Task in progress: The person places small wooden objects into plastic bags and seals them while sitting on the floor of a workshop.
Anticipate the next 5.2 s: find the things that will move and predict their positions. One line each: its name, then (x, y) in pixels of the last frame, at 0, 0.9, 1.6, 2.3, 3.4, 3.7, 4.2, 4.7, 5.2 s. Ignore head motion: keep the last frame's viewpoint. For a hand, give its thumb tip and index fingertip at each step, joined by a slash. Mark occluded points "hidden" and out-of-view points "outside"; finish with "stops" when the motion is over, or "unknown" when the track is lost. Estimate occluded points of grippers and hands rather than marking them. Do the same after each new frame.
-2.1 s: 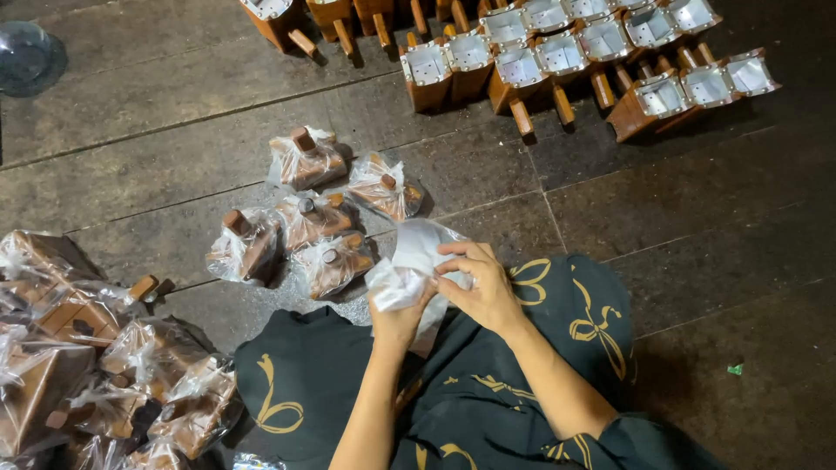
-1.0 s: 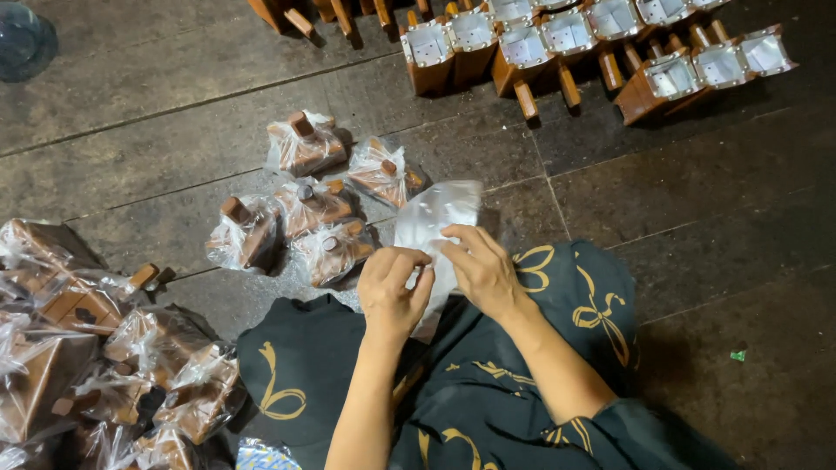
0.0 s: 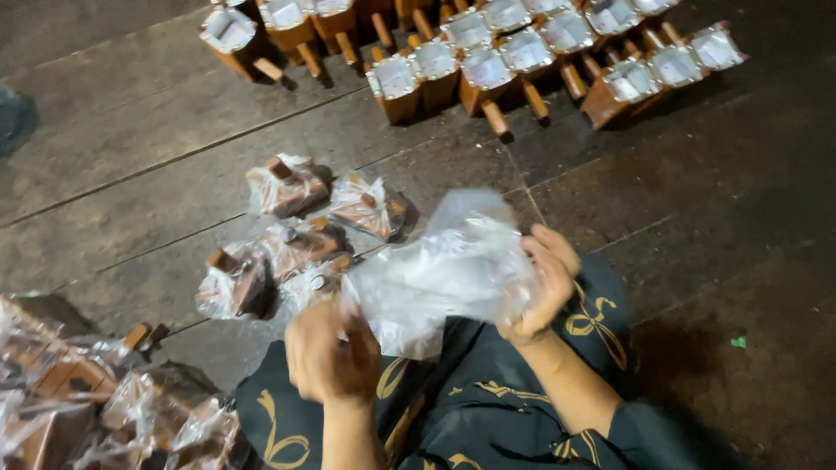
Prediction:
wooden leg with metal plate and peg: (619, 91) (614, 102) (561, 218) (542, 218) (400, 387) (385, 430) (363, 408) (387, 353) (414, 335)
clear plastic bag: (441, 274) (435, 318) (431, 337) (407, 314) (358, 367) (341, 395) (364, 383) (385, 333) (396, 328)
left hand: (352, 307)/(340, 309) (400, 319)/(398, 314) (385, 324)/(380, 329) (380, 343)/(371, 297) (370, 431)/(340, 361) (361, 440)/(323, 365) (373, 455)/(354, 390) (378, 361)/(372, 348) (348, 379)/(345, 366)
right hand: (512, 319)/(532, 249) (618, 127)/(610, 117) (588, 184)/(568, 168) (570, 239)/(580, 233) (450, 351)/(437, 352) (420, 381)/(412, 372) (433, 354)/(418, 356) (423, 326)/(425, 325) (459, 316)/(464, 321)

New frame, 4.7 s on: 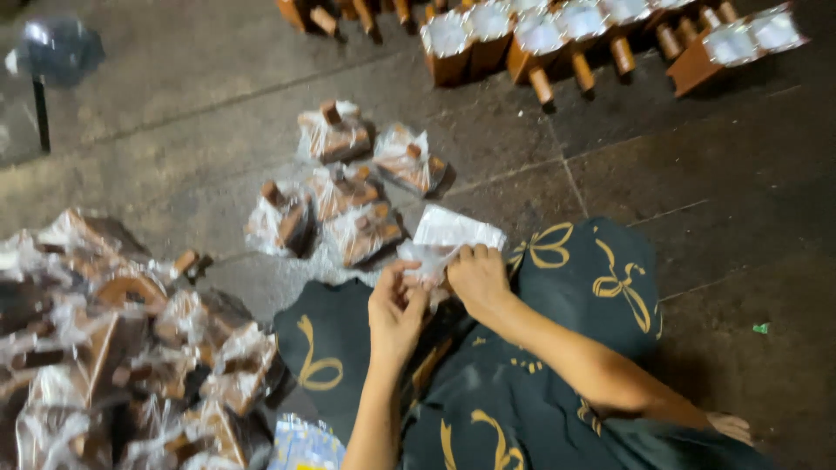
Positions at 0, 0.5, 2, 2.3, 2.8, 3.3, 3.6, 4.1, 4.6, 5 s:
wooden leg with metal plate and peg: (438, 272) (452, 267) (464, 262) (458, 262) (457, 267) (457, 274) (457, 272) (457, 271) (450, 262) (448, 261)
clear plastic bag: (426, 266) (433, 268) (456, 258) (451, 255) (452, 260) (453, 270) (453, 267) (452, 267) (446, 260) (446, 258)
left hand: (425, 282)/(420, 271) (387, 306)/(384, 296) (411, 248)/(420, 250) (437, 245)/(434, 232) (447, 253)/(425, 226) (434, 250)/(412, 225) (425, 247)/(410, 220) (432, 255)/(437, 242) (409, 268)/(413, 265) (414, 262)/(420, 258)
right hand: (458, 269)/(460, 268) (493, 264)/(497, 270) (483, 220)/(484, 216) (459, 231)/(456, 222) (442, 236)/(434, 237) (452, 256)/(447, 260) (458, 245)/(449, 248) (453, 252)/(445, 246) (483, 238)/(480, 239) (481, 232)/(477, 233)

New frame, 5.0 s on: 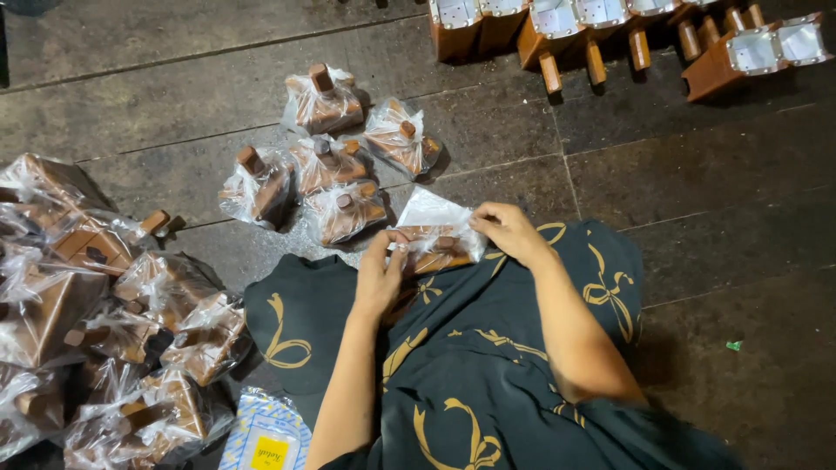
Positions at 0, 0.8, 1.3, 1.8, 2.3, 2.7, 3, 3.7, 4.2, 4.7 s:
wooden leg with metal plate and peg: (435, 249) (446, 252) (437, 254) (436, 257) (434, 256) (434, 257) (434, 254) (439, 252) (426, 245) (440, 215)
clear plastic bag: (434, 247) (442, 248) (433, 250) (432, 253) (430, 253) (431, 254) (431, 250) (436, 248) (417, 244) (433, 208)
left hand: (400, 248)/(406, 243) (433, 242)/(425, 210) (422, 233)/(409, 211) (420, 236)/(420, 213) (427, 235)/(420, 221) (420, 234)/(422, 220) (422, 234)/(426, 234) (402, 251)/(401, 244) (249, 340)/(244, 323) (303, 332)/(297, 312)
right hand: (473, 223)/(469, 223) (431, 229)/(428, 223) (444, 228)/(432, 234) (431, 238)/(429, 222) (438, 230)/(432, 236) (430, 236)/(434, 231) (435, 231)/(431, 230) (466, 239)/(446, 232) (431, 248)/(434, 234) (446, 212)/(459, 204)

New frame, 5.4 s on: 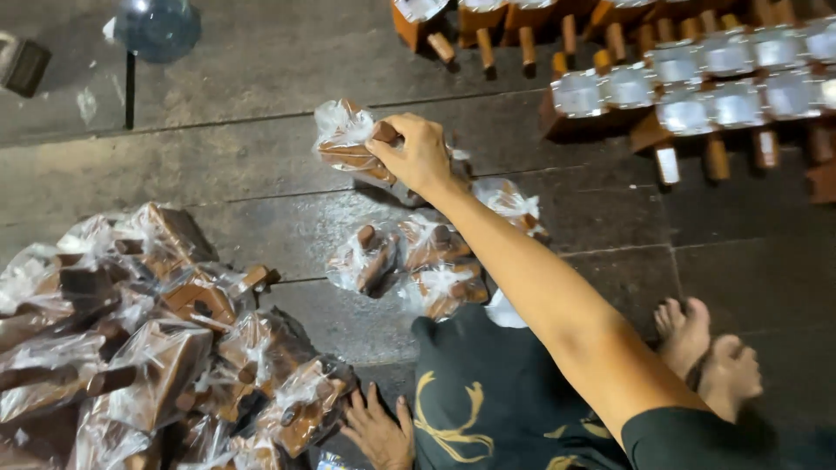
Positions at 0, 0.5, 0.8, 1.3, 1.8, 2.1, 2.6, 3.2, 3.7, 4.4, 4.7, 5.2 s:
wooden leg with metal plate and peg: (355, 146) (378, 183) (391, 187) stops
clear plastic bag: (349, 137) (373, 180) (389, 184) stops
clear plastic bag: hidden hidden hidden hidden (522, 331) (537, 329) (653, 361) (716, 316) (761, 324) (685, 323) (681, 298) (757, 290)
left hand: (400, 399)/(370, 387) (388, 405)/(365, 389) (391, 410)/(370, 395) (392, 409)/(368, 401) (521, 372)/(514, 362) (508, 365)/(513, 349) (604, 347)/(602, 334) (605, 327)/(618, 301) (694, 291)/(696, 319) (678, 316)/(659, 314) (596, 295)/(601, 291) (751, 282)/(776, 280)
right hand: (369, 143)/(377, 140) (386, 178)/(377, 155) (616, 143)/(605, 116) (686, 238)/(674, 231) (652, 262)/(664, 290) (660, 313)/(660, 265) (686, 296)/(667, 299) (757, 284)/(745, 288) (790, 284)/(786, 252) (730, 316)/(733, 319) (751, 286)/(757, 295) (764, 293)/(772, 304)

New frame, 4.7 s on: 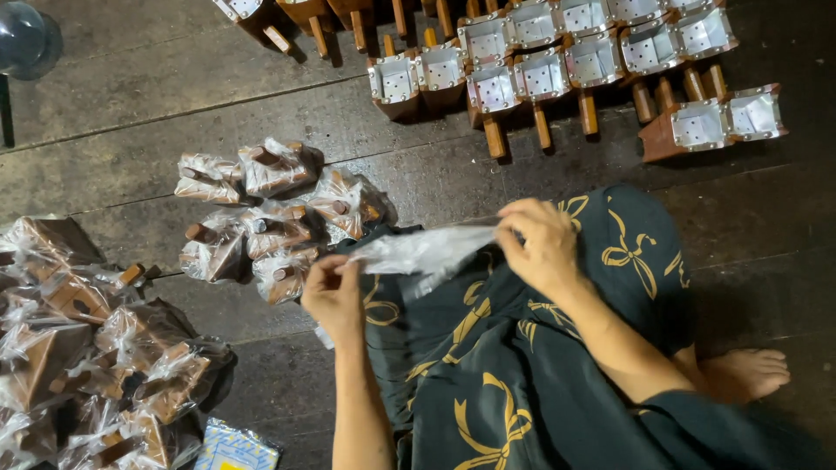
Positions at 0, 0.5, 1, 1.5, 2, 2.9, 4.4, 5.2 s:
wooden leg with metal plate and peg: (687, 129) (687, 129) (687, 129) (690, 126) (643, 159) (634, 138) (498, 233) (511, 229)
clear plastic bag: (428, 252) (446, 242) (451, 205) (498, 264) (498, 256) (490, 248) (492, 228) (517, 223)
left hand: (349, 262)/(352, 257) (435, 237)/(443, 234) (415, 241)/(413, 226) (450, 272)/(443, 275) (450, 260)/(445, 260) (440, 246)/(438, 249) (470, 248)/(455, 237) (485, 229)/(484, 240)
right hand: (498, 230)/(501, 238) (462, 243)/(471, 251) (495, 237)/(503, 225) (696, 151)/(687, 149) (682, 161)/(696, 120) (657, 166)/(665, 170) (512, 241)/(535, 223) (568, 190)/(554, 195)

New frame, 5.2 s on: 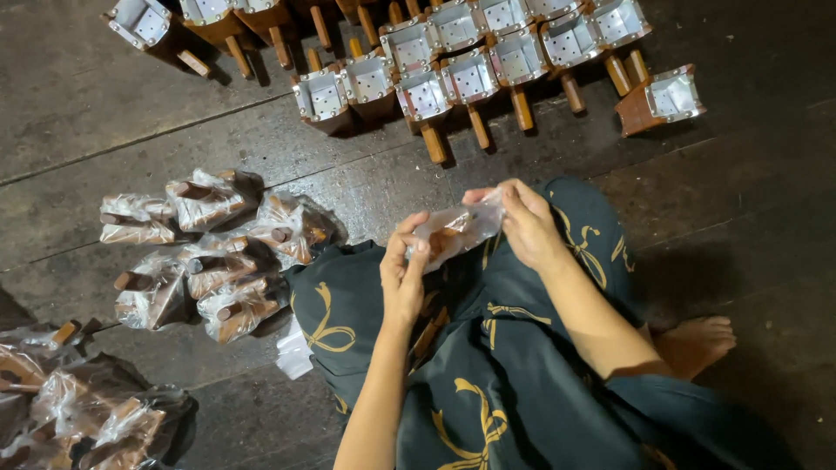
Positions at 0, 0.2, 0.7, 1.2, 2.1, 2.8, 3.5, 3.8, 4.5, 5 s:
clear plastic bag: (456, 230) (459, 234) (451, 230) (449, 226) (452, 230) (447, 234) (445, 234) (447, 231) (438, 232) (437, 234)
left hand: (422, 241)/(424, 252) (415, 223)/(427, 233) (431, 217)/(427, 211) (448, 228)/(429, 206) (439, 226)/(431, 219) (426, 232)/(410, 207) (425, 227)/(420, 213) (423, 223)/(409, 202) (396, 235)/(376, 204) (407, 239)/(404, 242)
right hand: (502, 190)/(491, 197) (491, 185)/(489, 187) (449, 194)/(450, 189) (445, 199)/(437, 199) (444, 203)/(437, 205) (457, 222)/(439, 219) (448, 218)/(443, 216) (454, 215)/(448, 209) (486, 224)/(481, 224) (488, 230)/(486, 229)

